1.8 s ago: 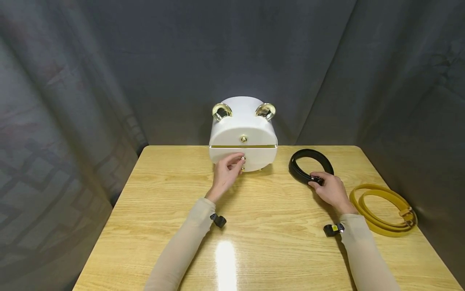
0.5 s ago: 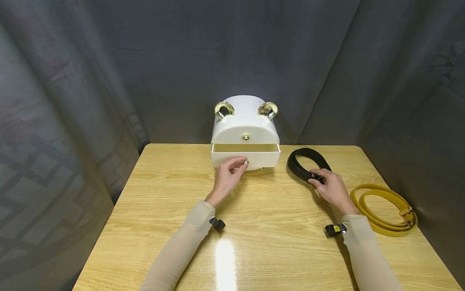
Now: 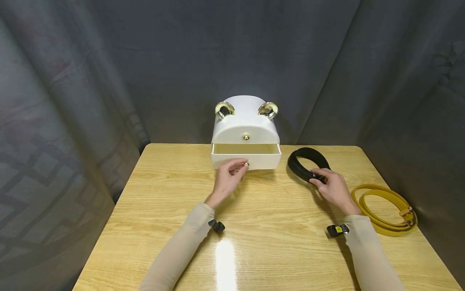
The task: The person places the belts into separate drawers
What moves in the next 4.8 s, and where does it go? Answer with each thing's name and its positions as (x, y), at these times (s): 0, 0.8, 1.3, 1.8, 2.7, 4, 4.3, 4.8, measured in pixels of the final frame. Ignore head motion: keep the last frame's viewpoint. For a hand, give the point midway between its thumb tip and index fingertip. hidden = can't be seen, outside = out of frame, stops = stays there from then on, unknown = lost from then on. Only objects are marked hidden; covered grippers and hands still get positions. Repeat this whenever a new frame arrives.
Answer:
coiled black belt: (309, 165) (309, 164) (308, 164) (309, 162) (314, 160) (317, 157) stops
left hand: (250, 165) (251, 170) (252, 172) (252, 174) (248, 177) (212, 154) stops
right hand: (315, 175) (316, 175) (316, 174) (316, 174) (322, 171) (327, 170) stops

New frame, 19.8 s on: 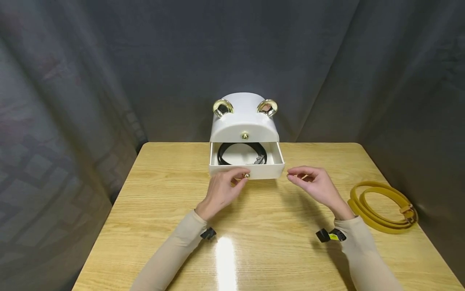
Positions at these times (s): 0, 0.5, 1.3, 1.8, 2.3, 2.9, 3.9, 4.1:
left hand: (251, 177) (251, 176) (250, 173) (249, 171) (248, 170) (249, 168) (249, 165) (249, 164)
right hand: (293, 176) (295, 183) (303, 189) (312, 193) (322, 196) (337, 201) (355, 205) (357, 207)

